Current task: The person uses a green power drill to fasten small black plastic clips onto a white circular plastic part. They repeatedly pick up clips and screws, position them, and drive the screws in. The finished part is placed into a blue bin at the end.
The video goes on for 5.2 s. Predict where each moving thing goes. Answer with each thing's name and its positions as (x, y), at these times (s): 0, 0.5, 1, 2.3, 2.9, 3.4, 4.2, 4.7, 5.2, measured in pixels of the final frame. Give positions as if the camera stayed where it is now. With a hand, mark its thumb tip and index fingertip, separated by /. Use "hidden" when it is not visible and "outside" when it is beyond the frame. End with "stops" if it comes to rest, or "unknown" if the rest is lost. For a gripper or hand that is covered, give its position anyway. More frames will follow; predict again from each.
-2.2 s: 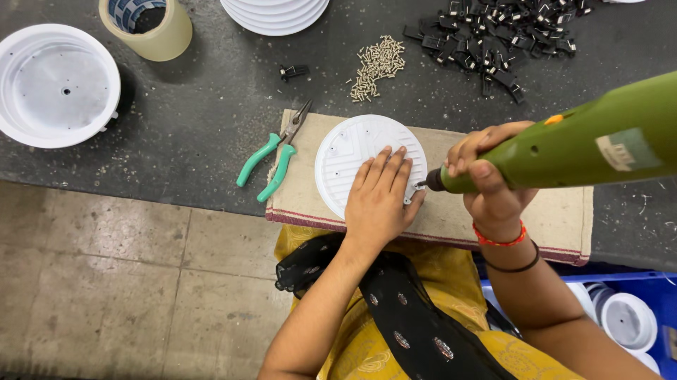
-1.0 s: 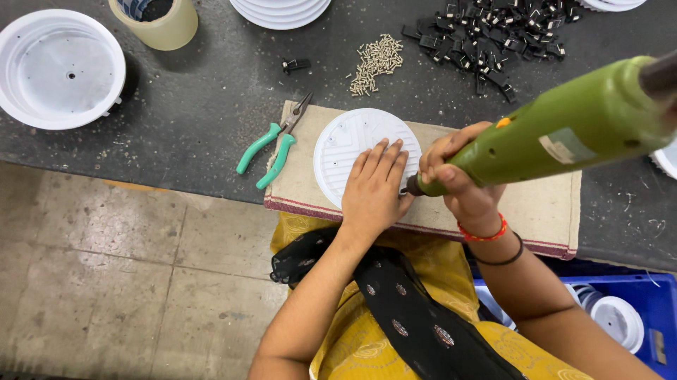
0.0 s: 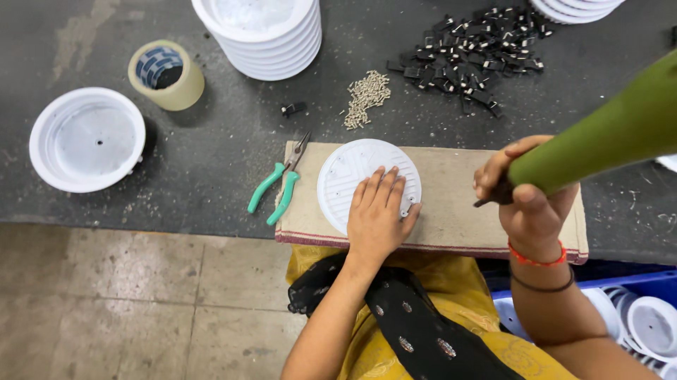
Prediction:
green power drill: (592, 142) outside stops
black plastic spring clip: hidden hidden hidden (408, 237) (410, 239) (416, 235) (417, 226) (421, 224) (416, 219)
left hand: (415, 204)/(401, 177) (417, 212)/(403, 187) (418, 215)/(406, 192) (395, 241)/(394, 233) (401, 244)/(398, 236) (407, 241)/(407, 233) (410, 232)/(407, 226) (416, 232)/(412, 226) (405, 219)/(401, 215)
right hand: (520, 189)/(514, 160) (486, 147)/(482, 143) (464, 117)/(475, 96) (409, 246)/(407, 230) (418, 241)/(415, 231) (424, 239)/(422, 229) (426, 222)/(422, 223) (433, 223)/(429, 223) (434, 220)/(426, 215)

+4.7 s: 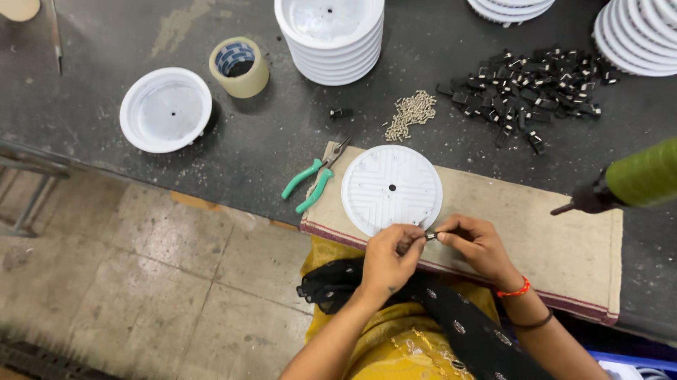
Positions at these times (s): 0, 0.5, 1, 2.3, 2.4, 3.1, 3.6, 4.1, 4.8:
black plastic spring clip: (431, 235) (427, 229) (423, 233) (423, 224) (422, 223) (419, 223) (421, 233) (415, 231) (414, 233)
left hand: (423, 240)/(420, 233) (414, 226)/(412, 221) (408, 231)/(403, 227) (417, 218)/(400, 186) (414, 218)/(400, 186) (412, 217)/(411, 199) (409, 231)/(413, 215) (408, 223)/(408, 208) (403, 225)/(402, 212)
right hand: (444, 238)/(441, 238) (445, 234)/(438, 228) (434, 242)/(426, 244) (420, 235)/(431, 232) (419, 235)/(431, 233) (428, 214)/(422, 209) (423, 214)/(424, 214) (419, 214)/(419, 215) (418, 218)/(420, 217)

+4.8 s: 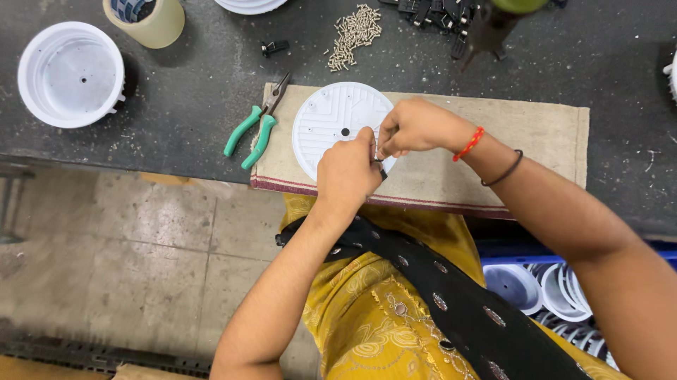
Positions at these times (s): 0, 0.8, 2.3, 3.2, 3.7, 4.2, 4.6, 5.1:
black plastic spring clip: (382, 171) hidden hidden (374, 154) stops
small silver screw: hidden hidden hidden hidden hidden (382, 36) (375, 44) (384, 74)
left hand: (370, 164)/(367, 151) (385, 144)/(391, 139) (383, 163)/(385, 154) (374, 159)/(371, 149) (372, 164)/(375, 160) (370, 156)/(372, 157) (371, 155)/(370, 155) (369, 150)/(371, 154)
right hand: (385, 154)/(388, 153) (395, 194)/(392, 183) (408, 180)/(402, 169) (390, 42)/(385, 29) (382, 43)/(384, 35) (386, 40)/(385, 29) (379, 47)/(381, 40) (381, 45)/(382, 38)

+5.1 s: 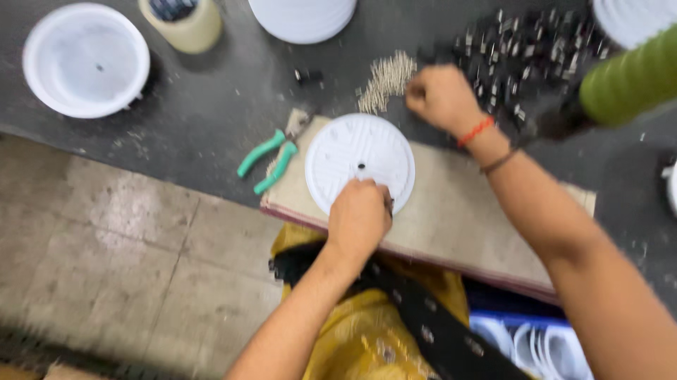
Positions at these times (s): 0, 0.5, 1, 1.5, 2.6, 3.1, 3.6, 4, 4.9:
green power drill: (619, 90) (619, 90) (619, 90) (619, 90) (619, 90) (619, 90) (619, 90) (619, 90) (582, 149)
small silver screw: (406, 124) (409, 154) (411, 134) (411, 137) hidden (421, 155) (386, 199) stops
right hand: (409, 97)/(411, 91) (416, 165)/(415, 155) (424, 138)/(424, 134) (422, 141)/(421, 135) (429, 152)/(431, 150) (433, 157)/(430, 153) (404, 198)/(401, 191) (434, 184)/(435, 177) (510, 153)/(537, 144)

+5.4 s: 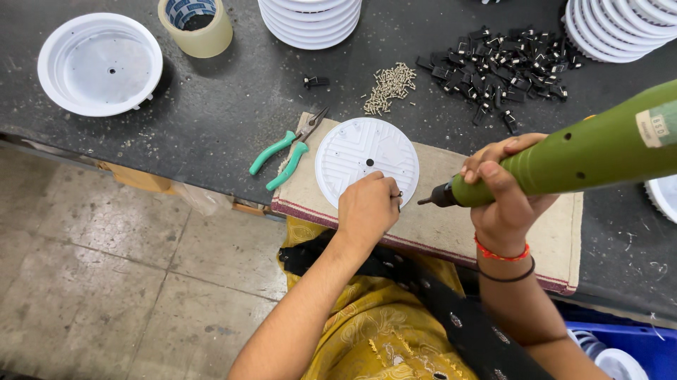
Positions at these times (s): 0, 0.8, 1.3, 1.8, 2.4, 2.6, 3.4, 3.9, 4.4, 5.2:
green power drill: (571, 158) (535, 165) (534, 168) (522, 153) (554, 125) (576, 129) (582, 118) (581, 112) (585, 123) (585, 123)
small silver screw: hidden hidden hidden hidden hidden hidden hidden hidden (410, 104) (417, 166)
left hand: (397, 199)/(395, 198) (398, 201)/(394, 199) (397, 201)/(394, 199) (395, 201)/(392, 189) (353, 197)/(350, 189) (381, 205)/(376, 196) (383, 193)/(387, 192) (388, 203)/(384, 192) (349, 175)/(337, 169) (351, 174)/(340, 170)
right hand: (489, 166)/(513, 152) (476, 164)/(500, 150) (462, 166)/(491, 150) (442, 165)/(467, 154) (534, 132)/(535, 107) (580, 144)/(570, 112) (558, 136)/(547, 111) (639, 136)/(543, 113) (410, 106)/(411, 98) (428, 172)/(421, 163)

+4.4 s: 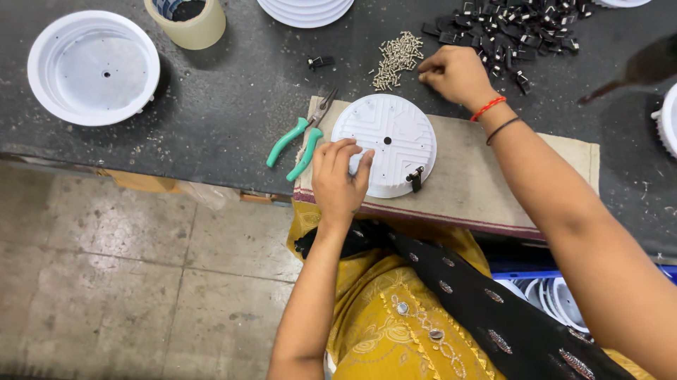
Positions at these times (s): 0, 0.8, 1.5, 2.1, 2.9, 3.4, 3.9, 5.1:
green power drill: (647, 65) (647, 65) (647, 65) (647, 65) (647, 65) (647, 65) (647, 65) (546, 124)
small silver screw: (419, 74) (436, 137) (409, 178) stops
left hand: (370, 154)/(358, 149) (373, 153)/(361, 150) (373, 151)/(361, 149) (373, 152)/(362, 150) (371, 152)/(361, 150) (372, 152)/(361, 150) (370, 153)/(361, 151) (373, 150)/(357, 136)
right hand: (420, 76)/(420, 67) (447, 142)/(440, 134) (422, 177)/(415, 175) (419, 181)/(411, 178) (419, 183)/(413, 180) (419, 180)/(426, 177) (500, 173)/(515, 159) (468, 137)/(490, 124)

